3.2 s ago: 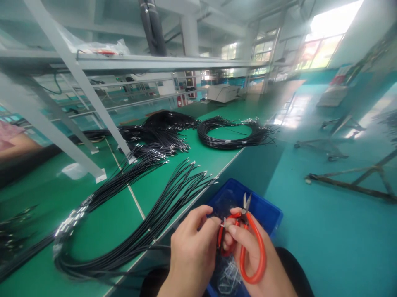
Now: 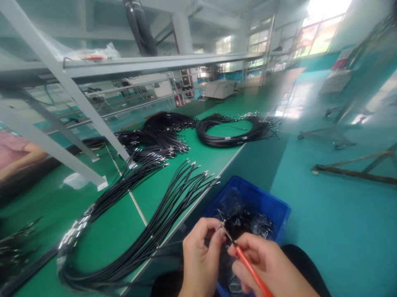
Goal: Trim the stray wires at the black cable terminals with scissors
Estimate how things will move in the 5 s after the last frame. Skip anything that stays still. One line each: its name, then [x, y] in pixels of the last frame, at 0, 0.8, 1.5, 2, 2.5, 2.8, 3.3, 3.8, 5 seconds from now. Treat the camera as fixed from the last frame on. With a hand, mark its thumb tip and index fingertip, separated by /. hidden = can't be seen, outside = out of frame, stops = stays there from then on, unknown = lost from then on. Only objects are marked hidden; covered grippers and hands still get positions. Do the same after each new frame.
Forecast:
red-handled scissors: [243, 258] [254, 241] [250, 249] [265, 249] [239, 243] [230, 249] [257, 231] [273, 234] [259, 235]
black cable with stripped end: hidden hidden hidden hidden hidden [166, 218] [169, 208] [237, 227] [234, 235]
left hand: [220, 229]/[225, 230] [226, 234]/[228, 241] [222, 233]/[224, 239] [231, 238]/[234, 242] [169, 223]/[173, 226] [163, 221]/[167, 224] [172, 213]/[172, 204] [233, 235]/[238, 237] [236, 240]/[236, 241]
right hand: [232, 275]/[231, 264] [233, 237]/[237, 219] [248, 270]/[232, 257] [248, 260]/[240, 245] [224, 239]/[225, 226] [227, 251]/[225, 245] [240, 225]/[243, 214] [249, 227]/[252, 213] [240, 226]/[242, 216]

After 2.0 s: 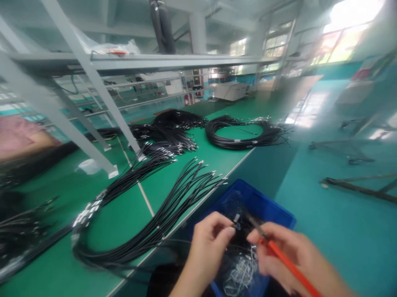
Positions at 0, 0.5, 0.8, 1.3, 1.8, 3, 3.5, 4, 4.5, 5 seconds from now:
red-handled scissors: [276, 250] [245, 244] [234, 249] [265, 234] [285, 237] [270, 236] [267, 236] [265, 233] [265, 231] [269, 240]
black cable with stripped end: hidden hidden [175, 210] [179, 200] [247, 225] [243, 234] [240, 231] [238, 223] [236, 226] [235, 228]
left hand: [238, 237]/[241, 240] [177, 215]/[179, 218] [171, 212]/[174, 216] [183, 205]/[183, 197] [243, 232]/[248, 235] [246, 238]/[245, 239] [240, 228]/[240, 235] [227, 227]/[234, 220] [240, 234]/[241, 241] [239, 234]/[234, 243]
right hand: [257, 259]/[249, 243] [230, 237]/[231, 225] [230, 251]/[229, 244] [248, 225]/[252, 216] [260, 227]/[263, 214] [251, 225]/[252, 216] [246, 227]/[249, 217] [249, 224]/[250, 214] [244, 219]/[247, 211] [246, 226]/[253, 212]

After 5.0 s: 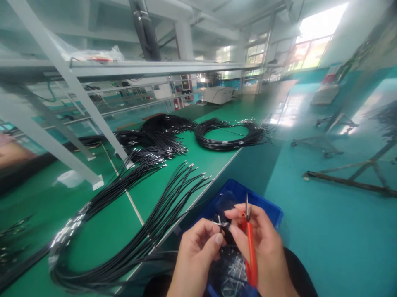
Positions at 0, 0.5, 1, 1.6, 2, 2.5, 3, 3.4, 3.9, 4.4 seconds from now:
red-handled scissors: [251, 235] [241, 241] [234, 252] [236, 249] [237, 254] [238, 248] [244, 238] [248, 229] [248, 232] [250, 229]
left hand: [225, 233]/[221, 242] [222, 231]/[220, 240] [219, 227]/[218, 229] [222, 228]/[223, 230] [218, 226]/[219, 226] [219, 226]/[223, 229] [219, 225]/[221, 228] [226, 232]/[230, 239] [224, 231]/[223, 239] [225, 232]/[225, 241]
right hand: [230, 224]/[237, 211] [232, 227]/[234, 217] [216, 262]/[216, 253] [220, 257]/[219, 247] [227, 270]/[224, 261] [221, 254]/[222, 253] unknown

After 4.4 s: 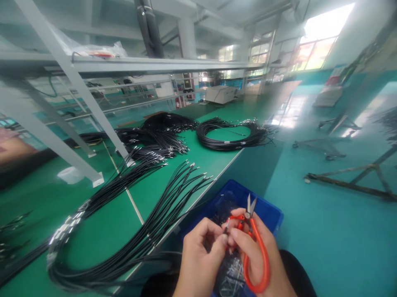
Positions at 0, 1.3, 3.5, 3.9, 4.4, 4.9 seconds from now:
red-handled scissors: [253, 232] [240, 251] [247, 252] [248, 254] [271, 231] [258, 233]
black cable with stripped end: [225, 233] [214, 230] [220, 230] [220, 229] hidden hidden
left hand: [228, 233]/[227, 244] [212, 232]/[211, 237] [220, 233]/[217, 240] [220, 233]/[217, 239] [241, 275]/[238, 273] [168, 224]/[169, 228]
right hand: [231, 224]/[235, 214] [242, 280]/[225, 266] [237, 265]/[229, 264] [242, 268]/[232, 265] [248, 232]/[251, 218] [239, 225]/[241, 215]

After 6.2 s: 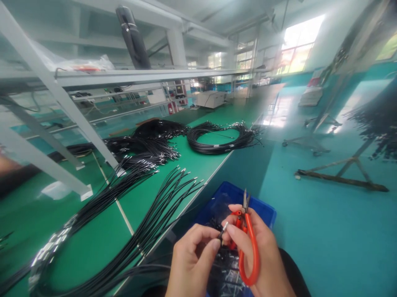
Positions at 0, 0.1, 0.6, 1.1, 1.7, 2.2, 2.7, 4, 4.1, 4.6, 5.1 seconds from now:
red-handled scissors: [247, 229] [246, 229] [242, 228] [233, 235] [233, 233] [230, 231] [231, 228] [218, 260] [218, 257] [219, 256] [222, 256]
black cable with stripped end: [222, 233] [221, 234] [219, 237] [213, 237] [206, 232] [208, 233] [207, 234] [198, 228] [201, 229] stops
left hand: [220, 240]/[224, 242] [220, 238]/[224, 242] [219, 243]/[223, 247] [214, 231]/[214, 240] [204, 231]/[205, 231] [211, 240]/[211, 246] [211, 241]/[209, 248] [201, 232]/[199, 232] [204, 234]/[203, 235] stops
right hand: [227, 222]/[232, 209] [227, 221]/[231, 209] [225, 223]/[227, 212] [215, 231]/[220, 221] [218, 227]/[223, 218] [214, 225]/[218, 216] [211, 224]/[218, 213] [199, 267]/[209, 260] [200, 264]/[209, 257] [202, 262]/[210, 256] [205, 263]/[212, 260]

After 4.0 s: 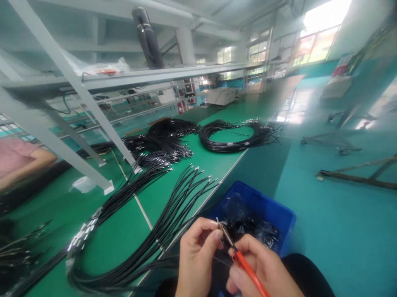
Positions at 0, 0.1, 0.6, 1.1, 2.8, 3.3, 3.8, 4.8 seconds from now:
red-handled scissors: [243, 262] [242, 258] [243, 257] [247, 258] [242, 260] [241, 258] [249, 239] [256, 237]
black cable with stripped end: [219, 227] [223, 228] [226, 229] [225, 229] [219, 230] [221, 231] [232, 235] [234, 234]
left hand: [223, 232]/[221, 232] [226, 234]/[225, 234] [229, 235]/[226, 234] [228, 234]/[226, 234] [220, 233]/[220, 235] [223, 235]/[224, 238] [232, 240]/[234, 248] [233, 240]/[230, 249]
right hand: [222, 267]/[232, 260] [223, 264]/[231, 258] [225, 263]/[233, 256] [230, 264]/[235, 261] [226, 275]/[233, 263] [228, 272]/[233, 259] [236, 228]/[244, 216] [241, 227]/[250, 211]

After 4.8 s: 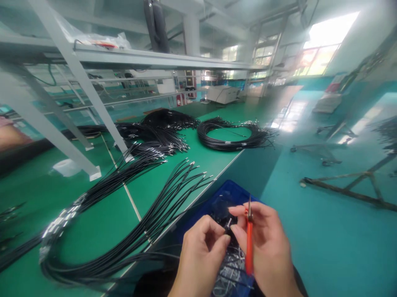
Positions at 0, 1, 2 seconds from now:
red-handled scissors: [250, 235] [253, 244] [245, 254]
left hand: [225, 236]/[222, 245] [220, 233]/[218, 239] [217, 232]/[221, 242]
right hand: [236, 224]/[246, 210] [235, 241]/[239, 227] [235, 270]/[234, 262]

